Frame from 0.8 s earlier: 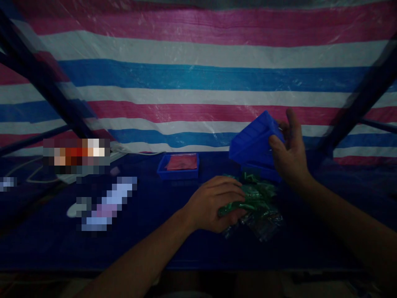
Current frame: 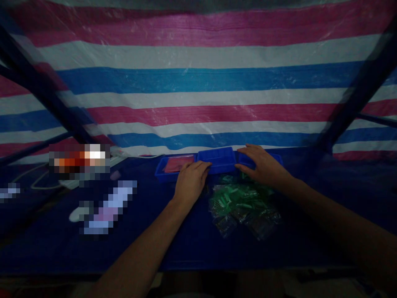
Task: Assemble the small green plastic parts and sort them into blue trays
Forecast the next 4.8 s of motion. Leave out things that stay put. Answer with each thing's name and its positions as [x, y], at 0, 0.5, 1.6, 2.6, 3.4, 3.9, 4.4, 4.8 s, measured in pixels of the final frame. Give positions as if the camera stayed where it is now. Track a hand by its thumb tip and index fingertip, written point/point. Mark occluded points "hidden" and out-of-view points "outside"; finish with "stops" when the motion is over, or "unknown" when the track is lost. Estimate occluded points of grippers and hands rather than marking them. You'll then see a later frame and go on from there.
stack of red zip bags: [177, 164] [177, 164] [185, 163] [186, 164] [160, 148] [182, 200] [190, 205] [193, 204]
left hand: [208, 170]/[213, 165] [207, 170]/[209, 164] [189, 159]/[183, 152] [191, 163]/[174, 152] [168, 147]/[135, 129] [171, 207]/[181, 183] [190, 228]/[200, 199] [194, 223]/[197, 192]
right hand: [238, 167]/[236, 151] [246, 166]/[241, 162] [240, 173]/[232, 166] [238, 176]/[232, 168] stops

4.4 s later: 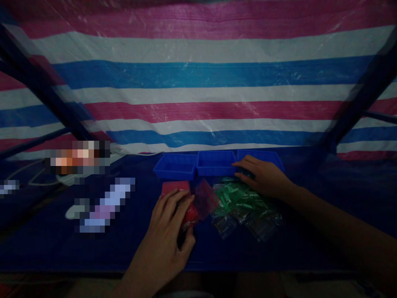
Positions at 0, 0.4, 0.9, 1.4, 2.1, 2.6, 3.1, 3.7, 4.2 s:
small bag of green parts: hidden hidden hidden hidden hidden hidden hidden [235, 168] [243, 162]
left hand: [188, 228]/[199, 198] [192, 223]/[196, 191] [196, 173]/[201, 161] [201, 169]/[205, 163] [196, 174]/[208, 167] [200, 173]/[206, 165] [198, 163]/[201, 162] [227, 174]/[233, 165] [240, 183]/[243, 165]
right hand: [239, 175]/[232, 166] [239, 175]/[232, 166] [240, 171]/[234, 168] [242, 166]/[236, 161] [242, 169]/[235, 167] [242, 170]/[235, 163] [229, 193]/[225, 191] [236, 175]/[239, 161] [240, 170]/[249, 160]

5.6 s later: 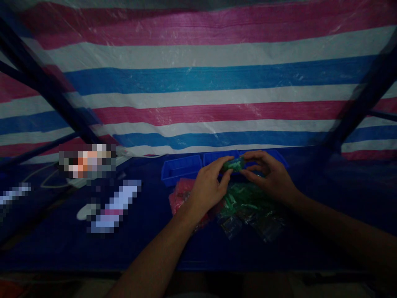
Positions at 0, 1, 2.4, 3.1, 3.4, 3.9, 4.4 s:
small clear bag of dark parts: hidden hidden hidden [224, 180] [235, 174] stops
left hand: [232, 171]/[236, 159] [227, 175]/[231, 166] [218, 170]/[222, 168] [222, 175]/[227, 173] [232, 175]/[236, 172] [235, 179]/[238, 167] [234, 179]/[234, 167]
right hand: [243, 173]/[244, 160] [251, 163]/[247, 159] [246, 169]/[241, 163] [244, 173]/[240, 171] [240, 185]/[236, 169] [241, 182]/[239, 172] [241, 180]/[239, 169]

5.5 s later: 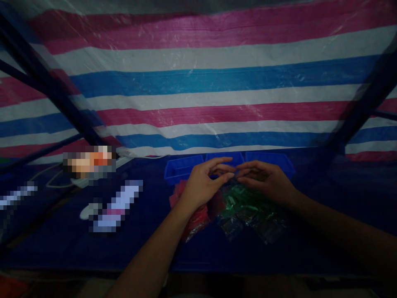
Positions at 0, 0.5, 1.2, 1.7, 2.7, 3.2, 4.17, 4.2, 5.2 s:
small clear bag of dark parts: [235, 175] [235, 178] [235, 178] [239, 172] [238, 171] [233, 171] [227, 173] [227, 173] [235, 175]
left hand: [233, 175]/[234, 161] [236, 179]/[234, 165] [234, 184]/[237, 172] [238, 178]/[240, 167] [236, 174]/[239, 172] [229, 173]/[231, 171] [223, 174]/[231, 171] [223, 174]/[231, 170] [235, 181]/[236, 171]
right hand: [240, 182]/[238, 170] [239, 185]/[238, 174] [240, 182]/[240, 173] [246, 173]/[246, 163] [244, 175]/[243, 170] [245, 176]/[237, 172] [239, 189]/[233, 188] [238, 191]/[232, 190] [241, 178]/[239, 165]

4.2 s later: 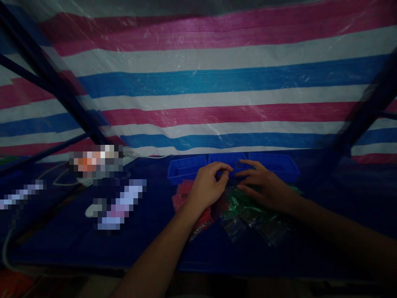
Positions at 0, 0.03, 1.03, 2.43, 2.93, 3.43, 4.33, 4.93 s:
small clear bag of dark parts: [231, 174] [231, 174] [238, 175] [239, 174] [239, 176] [241, 175] [241, 178] [242, 175]
left hand: [227, 174]/[234, 171] [227, 174]/[235, 171] [238, 181]/[240, 172] [239, 182]/[241, 171] [236, 180]/[239, 169] [239, 178]/[237, 167] [238, 185]/[240, 171] [239, 180]/[243, 178]
right hand: [242, 189]/[237, 188] [242, 192]/[236, 190] [245, 179]/[243, 165] [244, 179]/[242, 172] [244, 179]/[244, 177] [245, 178]/[248, 174] [243, 185]/[242, 176] [245, 181]/[245, 174]

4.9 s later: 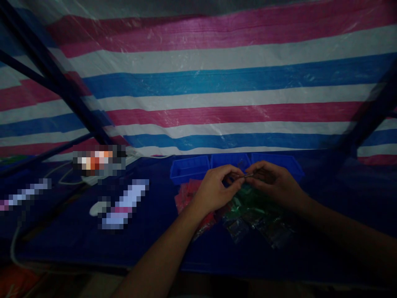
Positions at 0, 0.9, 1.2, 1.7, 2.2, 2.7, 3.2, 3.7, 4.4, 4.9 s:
small clear bag of dark parts: [246, 175] [242, 164] [242, 164] [242, 164] [242, 164] hidden hidden hidden hidden hidden
small bag of green parts: hidden hidden hidden hidden hidden [246, 178] [241, 172] [254, 163] [242, 173] [239, 167]
left hand: [242, 181]/[246, 179] [240, 175]/[241, 177] [240, 176]/[242, 177] [238, 179]/[244, 176] [239, 179]/[244, 176] [247, 186]/[246, 160] [244, 180]/[240, 166] [242, 175]/[237, 157] [240, 181]/[244, 180] [242, 177]/[245, 166]
right hand: [248, 181]/[248, 174] [252, 174]/[245, 170] [252, 178]/[247, 175] [252, 179]/[249, 177] [250, 181]/[258, 183] [259, 189]/[251, 184] [249, 180]/[251, 164] [255, 169]/[260, 163] [248, 180]/[251, 170] [252, 175]/[251, 168]

